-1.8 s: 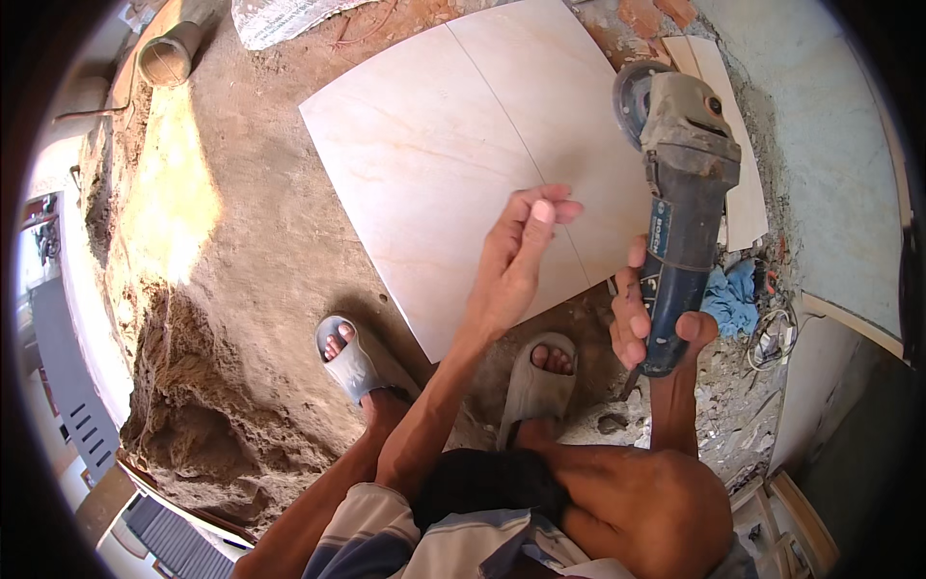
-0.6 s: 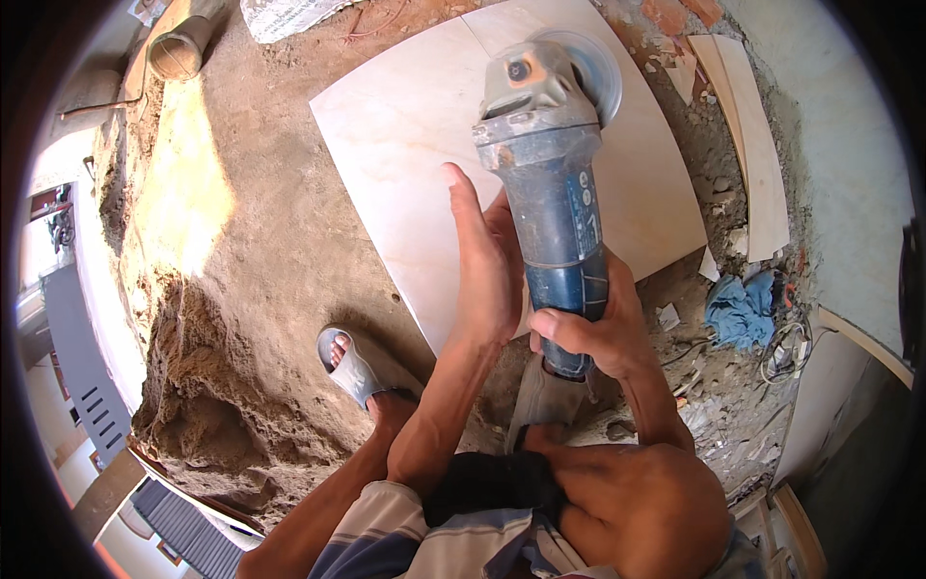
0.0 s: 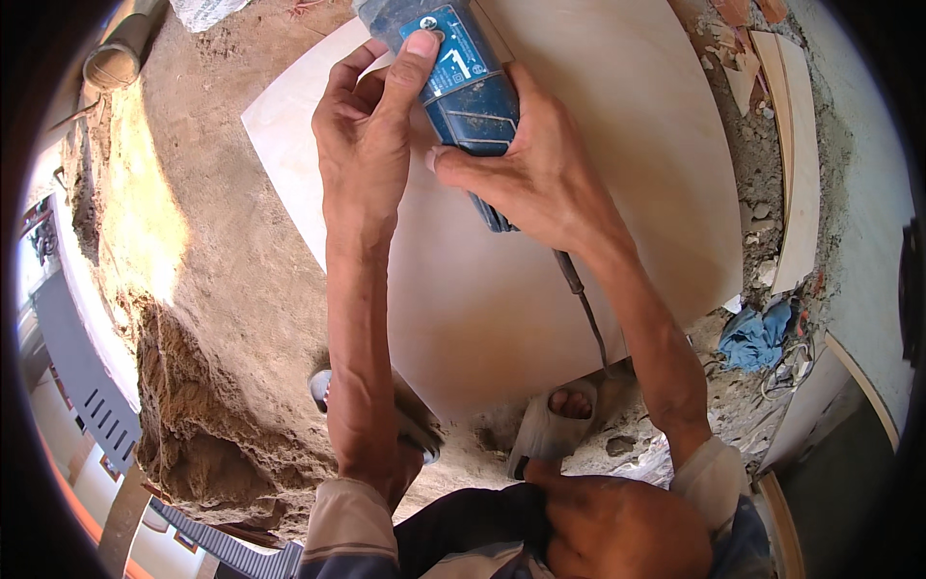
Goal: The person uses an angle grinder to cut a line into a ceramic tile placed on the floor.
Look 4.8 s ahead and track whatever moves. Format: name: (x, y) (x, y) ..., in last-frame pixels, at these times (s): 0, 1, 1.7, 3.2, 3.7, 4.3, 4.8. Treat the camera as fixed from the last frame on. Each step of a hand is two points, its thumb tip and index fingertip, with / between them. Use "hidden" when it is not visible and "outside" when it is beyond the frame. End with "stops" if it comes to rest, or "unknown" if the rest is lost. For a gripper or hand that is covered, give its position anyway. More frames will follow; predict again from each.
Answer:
blue angle grinder: (446, 61) (434, 28) (435, 25) (435, 22) (437, 25) (440, 26) (450, 37)
left hand: (435, 37)/(395, 49) (408, 2)/(397, 28) (402, 1)/(400, 24) outside/(399, 31) (413, 2)/(402, 34) (413, 8)/(403, 39) (421, 18)/(402, 45)
right hand: (442, 160)/(479, 103) (429, 111)/(459, 69) (430, 108)/(459, 67) (428, 105)/(456, 68) (431, 114)/(462, 86) (437, 120)/(456, 103) (440, 130)/(462, 104)

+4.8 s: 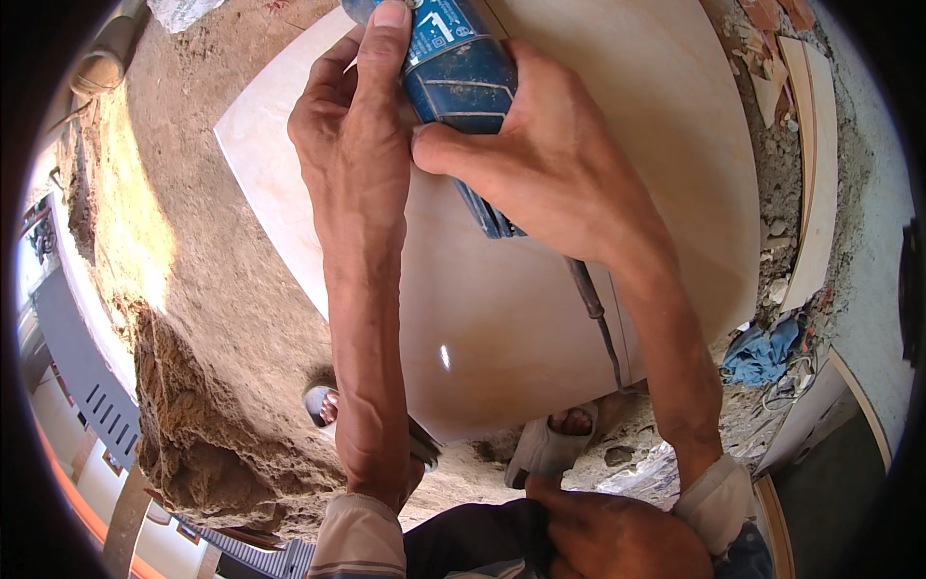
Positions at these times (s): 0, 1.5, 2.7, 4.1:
blue angle grinder: (440, 32) (452, 60) (467, 82) (496, 145)
left hand: (399, 11)/(385, 41) (403, 40)/(392, 65) (294, 231)/(304, 232) (292, 229)/(306, 241)
right hand: (428, 150)/(455, 114) (440, 178)/(471, 126) (455, 205)/(492, 148) (487, 269)/(524, 201)

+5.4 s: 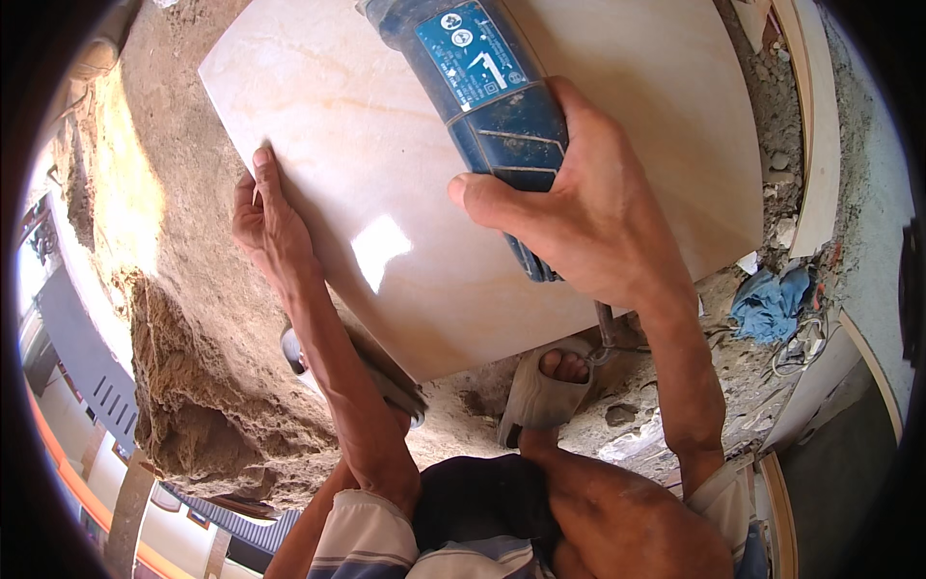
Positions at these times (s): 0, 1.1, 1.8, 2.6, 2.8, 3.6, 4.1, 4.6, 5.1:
blue angle grinder: (477, 72) (500, 107) (516, 137) (530, 168) (535, 174) (548, 206) (558, 227) (563, 242) (569, 257)
left hand: (264, 147)/(283, 164) (263, 144)/(279, 161) (264, 142)/(277, 156) (262, 142)/(273, 155) (262, 140)/(274, 152) stops
right hand: (466, 190)/(506, 132) (488, 227)/(525, 161) (500, 255)/(540, 188) (513, 285)/(549, 212) (516, 290)/(552, 218) (530, 316)/(561, 242) (538, 330)/(569, 259) (541, 344)/(571, 272) (547, 354)/(576, 285)

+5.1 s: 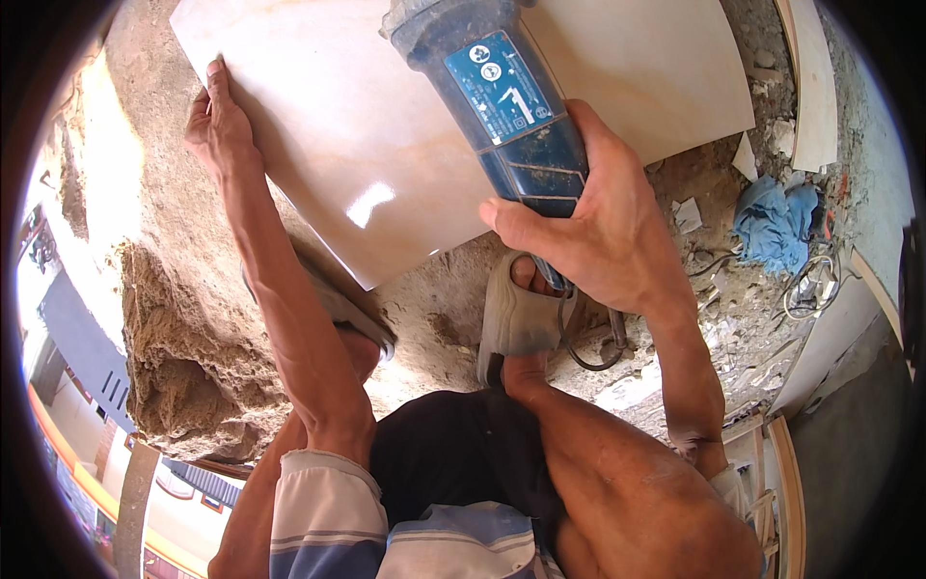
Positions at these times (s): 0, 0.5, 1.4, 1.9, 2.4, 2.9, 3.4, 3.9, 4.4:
blue angle grinder: (502, 98) (515, 122) (532, 153) (536, 168) (547, 187) (554, 200) (562, 210) (563, 219) (566, 226)
right hand: (485, 210)/(524, 143) (500, 233)/(538, 162) (518, 266)/(553, 190) (527, 277)/(555, 205) (536, 293)/(561, 220) (548, 306)/(569, 233) (555, 318)/(573, 243) (557, 324)/(580, 249) (562, 333)/(583, 256)

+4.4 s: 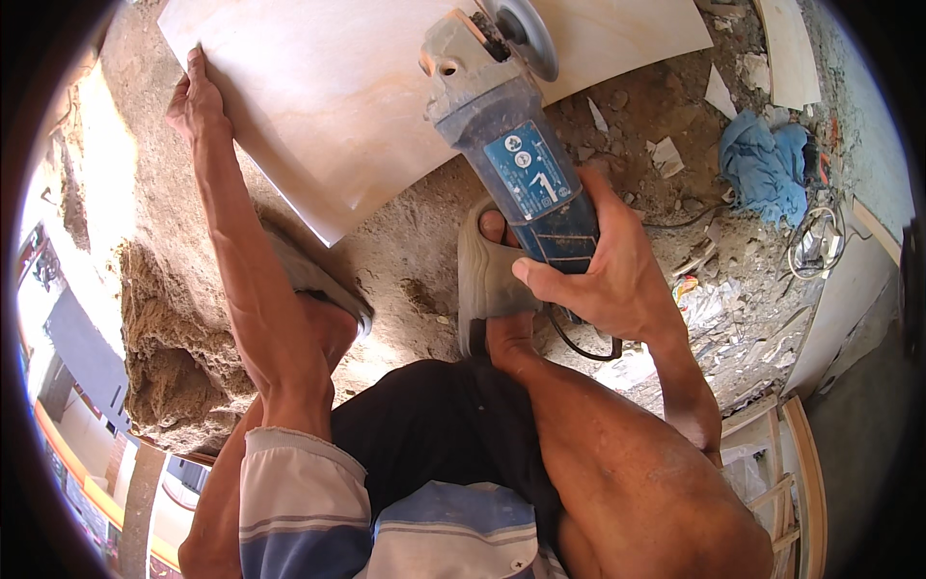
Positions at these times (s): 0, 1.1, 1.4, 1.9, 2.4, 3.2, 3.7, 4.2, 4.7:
blue angle grinder: (517, 152) (533, 176) (537, 184) (545, 194) (549, 202) (593, 240) outside outside outside
left hand: (202, 50)/(206, 70) (200, 48)/(204, 71) (199, 48)/(204, 70) (201, 48)/(206, 68) (201, 49)/(204, 69) (212, 43)/(217, 68) (205, 55)/(223, 73) (204, 67)/(225, 85) (208, 73)/(225, 87)
right hand: (522, 266)/(543, 189) (539, 290)/(563, 219) (543, 299)/(561, 215) (547, 306)/(566, 227) (553, 308)/(572, 229) (587, 343)/(609, 271) outside outside outside

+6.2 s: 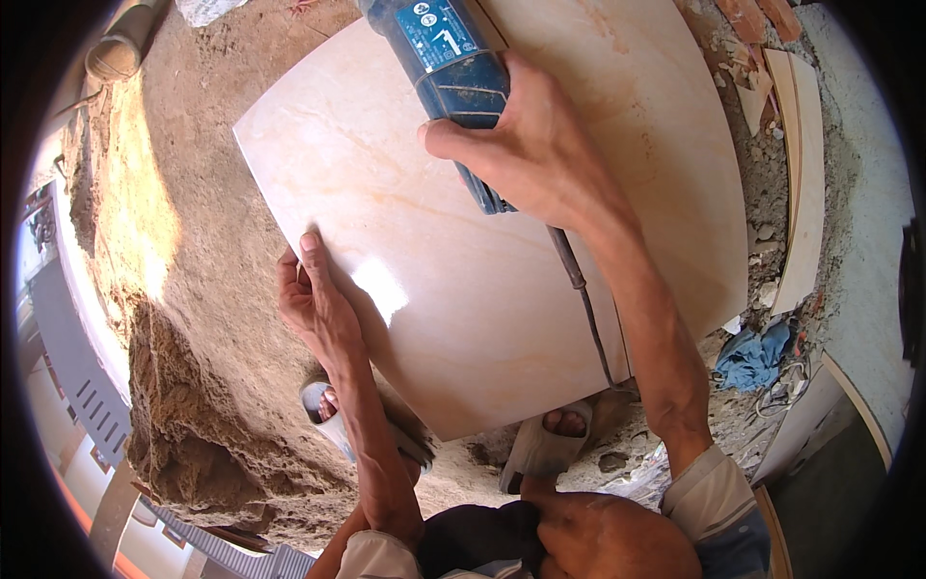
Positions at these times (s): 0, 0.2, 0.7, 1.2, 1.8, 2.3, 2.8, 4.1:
blue angle grinder: (444, 43) (443, 39) (431, 25) (435, 28) (440, 39) (453, 49) (457, 54) (458, 64)
right hand: (433, 138)/(470, 109) (431, 137)/(463, 117) (422, 118)/(463, 127) (430, 124)/(470, 139) (434, 135)/(479, 148) (447, 147)/(491, 160) (449, 151)/(492, 161) (452, 167)/(483, 159)

